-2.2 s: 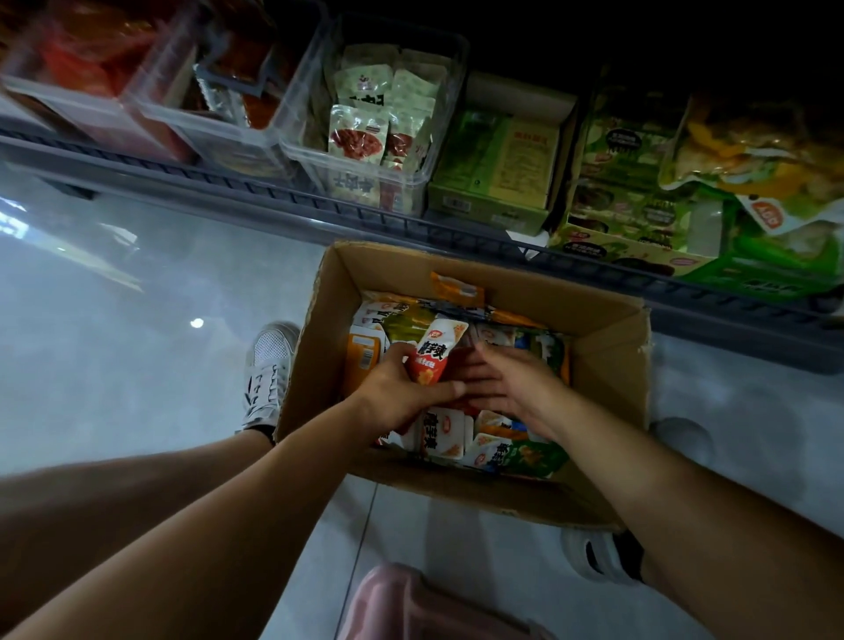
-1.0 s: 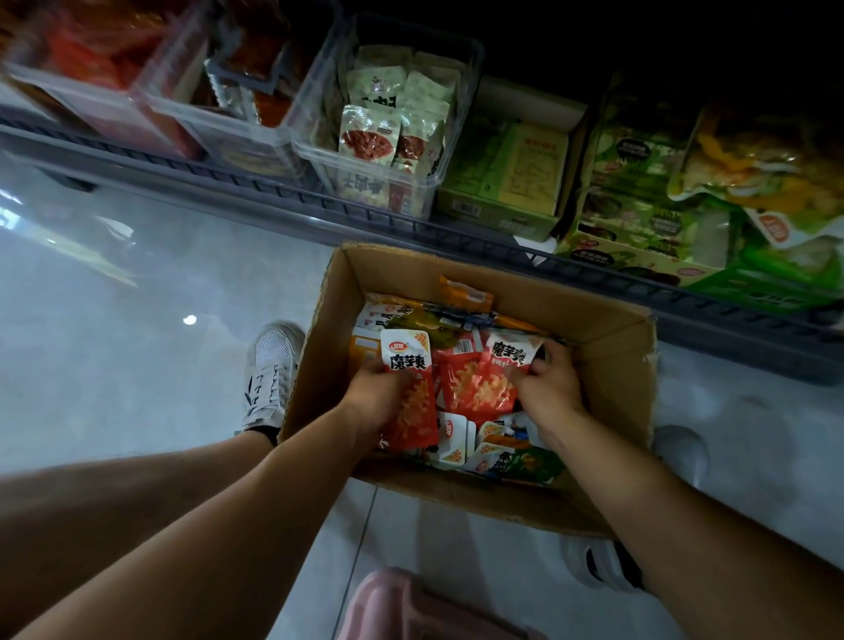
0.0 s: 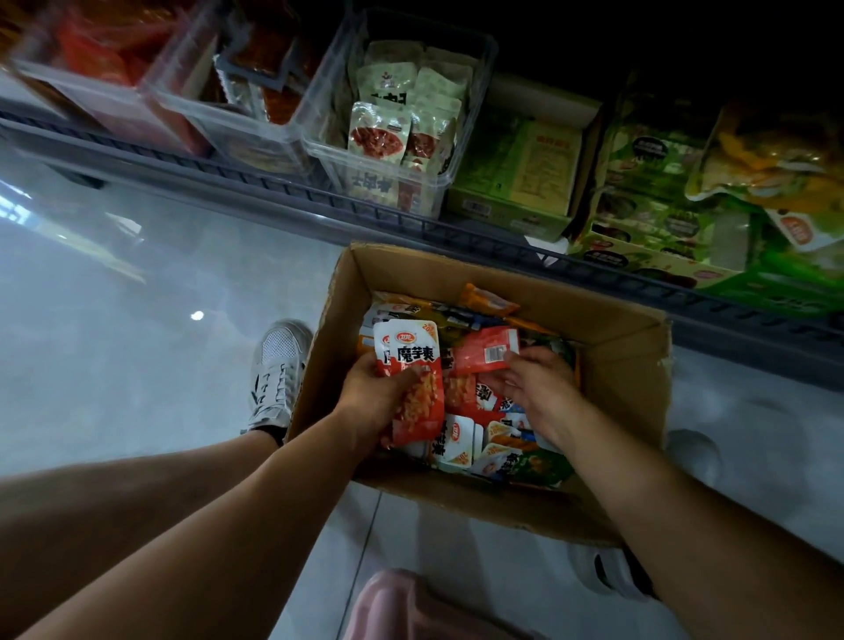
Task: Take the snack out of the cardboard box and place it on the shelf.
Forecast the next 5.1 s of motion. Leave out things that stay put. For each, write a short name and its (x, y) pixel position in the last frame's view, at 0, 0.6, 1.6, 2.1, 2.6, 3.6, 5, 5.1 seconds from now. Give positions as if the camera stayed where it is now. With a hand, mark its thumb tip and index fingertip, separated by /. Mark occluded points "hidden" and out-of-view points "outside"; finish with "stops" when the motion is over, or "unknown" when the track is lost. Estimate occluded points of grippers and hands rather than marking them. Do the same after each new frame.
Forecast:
stack of red snack packets: (413, 379) (428, 384) (414, 374) (409, 374) (442, 372) (414, 374) (439, 371) (443, 371)
left hand: (421, 364)/(409, 354) (445, 369)/(425, 357) (420, 372)/(404, 349) (410, 371)/(393, 348) (447, 376)/(433, 354) (414, 372)/(393, 350) (440, 374)/(419, 346) (445, 376)/(428, 347)
right hand: (503, 355)/(504, 353) (510, 390)/(528, 368) (470, 375)/(491, 362) (469, 362)/(482, 363) (481, 361)/(487, 350) (467, 365)/(485, 370) (568, 363)/(550, 362) (581, 361)/(560, 359)

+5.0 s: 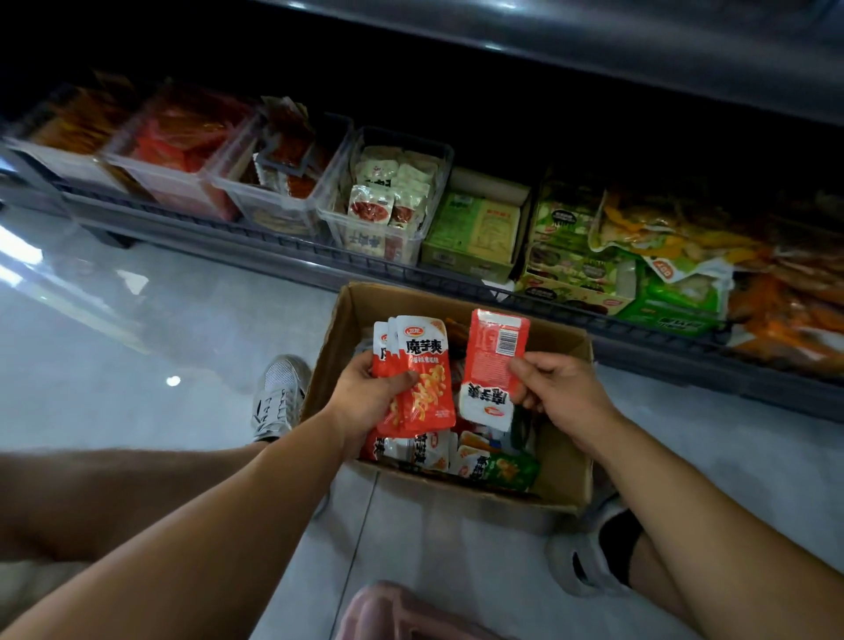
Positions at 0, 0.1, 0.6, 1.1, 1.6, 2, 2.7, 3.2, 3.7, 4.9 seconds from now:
stack of red snack packets: (418, 375) (421, 375) (465, 349) (537, 78) outside outside outside outside outside outside
left hand: (418, 375)/(402, 358) (422, 376)/(409, 358) (460, 351)/(452, 334) (555, 14)/(533, 23) outside outside outside outside outside (435, 38)/(411, 54)
right hand: (513, 361)/(500, 362) (521, 359)/(507, 360) (482, 353)/(508, 326) (534, 107)/(535, 90) outside outside outside outside outside (524, 196)/(523, 155)

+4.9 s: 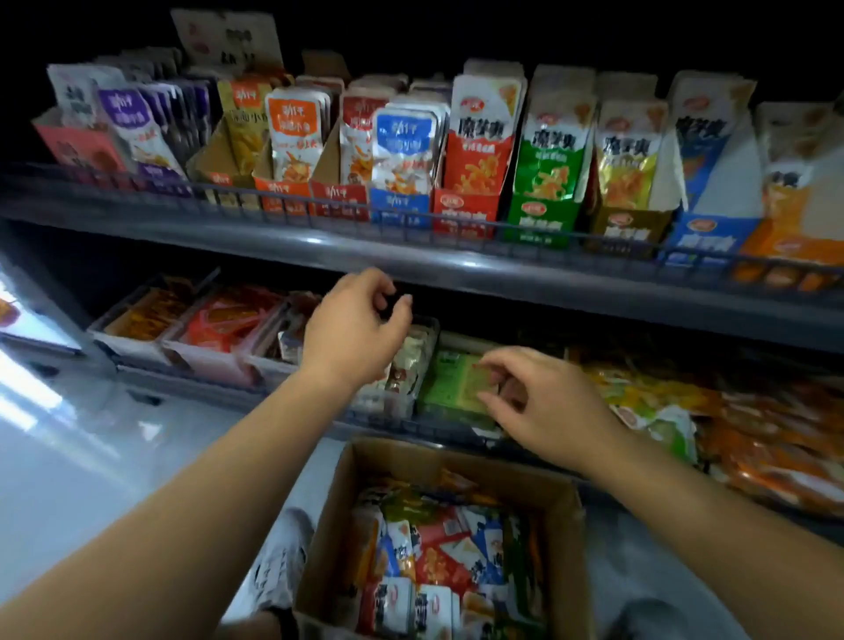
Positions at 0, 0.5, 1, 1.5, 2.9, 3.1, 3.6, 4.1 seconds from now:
stack of blue snack packets: hidden (482, 566) (469, 559) (451, 540) (435, 546) (434, 544) (427, 539) (425, 531)
left hand: (408, 294)/(394, 300) (404, 531)/(396, 525) (405, 565)/(392, 543) (441, 546)/(440, 545) (425, 550)/(428, 538) (426, 548)/(435, 531) (426, 548)/(426, 528) (424, 542)/(422, 522)
right hand: (478, 392)/(476, 359) (485, 571)/(485, 543) (469, 567)/(472, 555) (473, 507)/(466, 508) (452, 526)/(445, 533) (450, 539)/(445, 552) (454, 538)/(445, 531) (452, 544)/(454, 530)

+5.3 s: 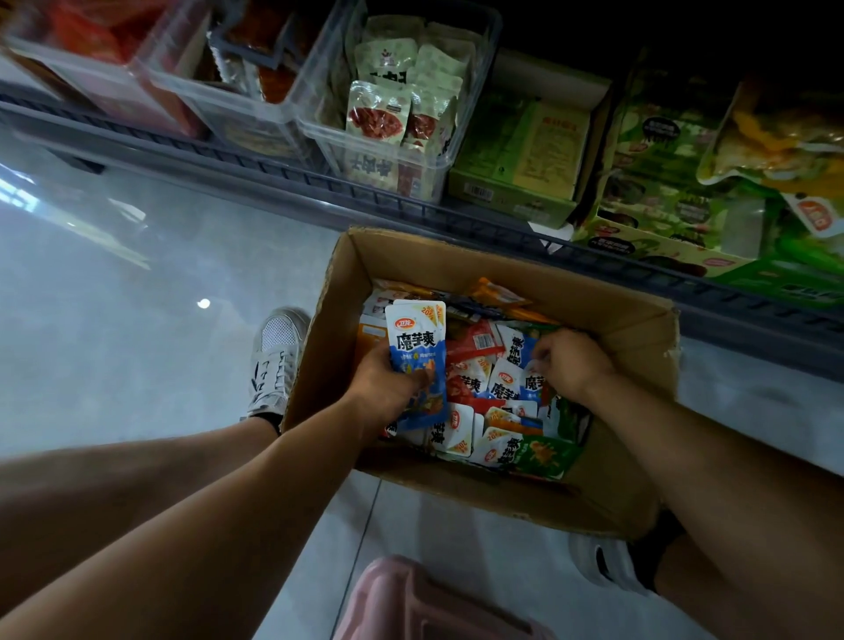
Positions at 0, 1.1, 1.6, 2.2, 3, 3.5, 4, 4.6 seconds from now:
stack of blue snack packets: (418, 362) (430, 358) (422, 363) (440, 362) (407, 352) (406, 353) (431, 355) (461, 349)
left hand: (430, 371)/(417, 348) (443, 374)/(429, 347) (433, 376)/(420, 350) (445, 380)/(443, 356) (416, 358)/(395, 335) (416, 356)/(395, 333) (444, 366)/(429, 341) (458, 364)/(444, 332)
right hand: (531, 363)/(530, 357) (519, 349)/(501, 345) (509, 384)/(511, 370) (509, 359)/(500, 318) (470, 379)/(484, 366) (495, 360)/(493, 356) (515, 333)/(517, 318) (481, 352)/(471, 341)

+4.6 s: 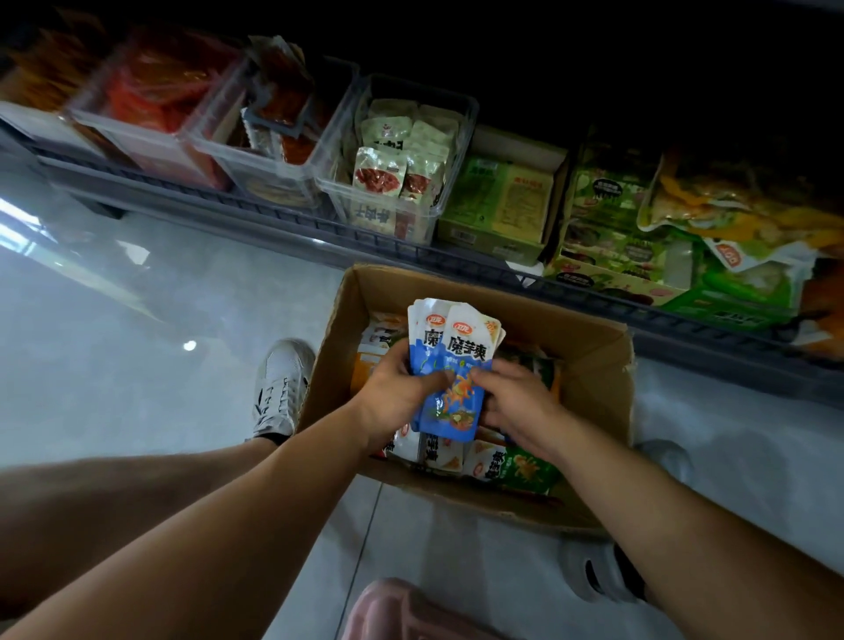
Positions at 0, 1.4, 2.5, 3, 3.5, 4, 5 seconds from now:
stack of blue snack packets: (451, 368) hidden outside outside outside outside outside

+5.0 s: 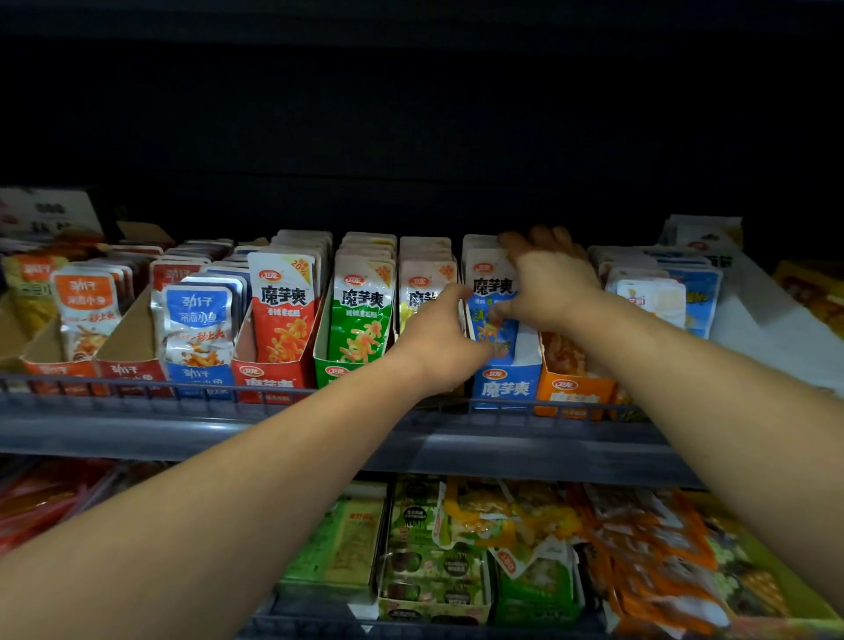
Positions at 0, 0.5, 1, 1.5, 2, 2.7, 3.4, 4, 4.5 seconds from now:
left hand: (495, 343)/(472, 287) (449, 298)/(434, 263) (260, 607)/(248, 603) outside outside outside outside outside outside
right hand: (490, 315)/(502, 235) (498, 346)/(505, 293) outside outside outside outside outside outside outside

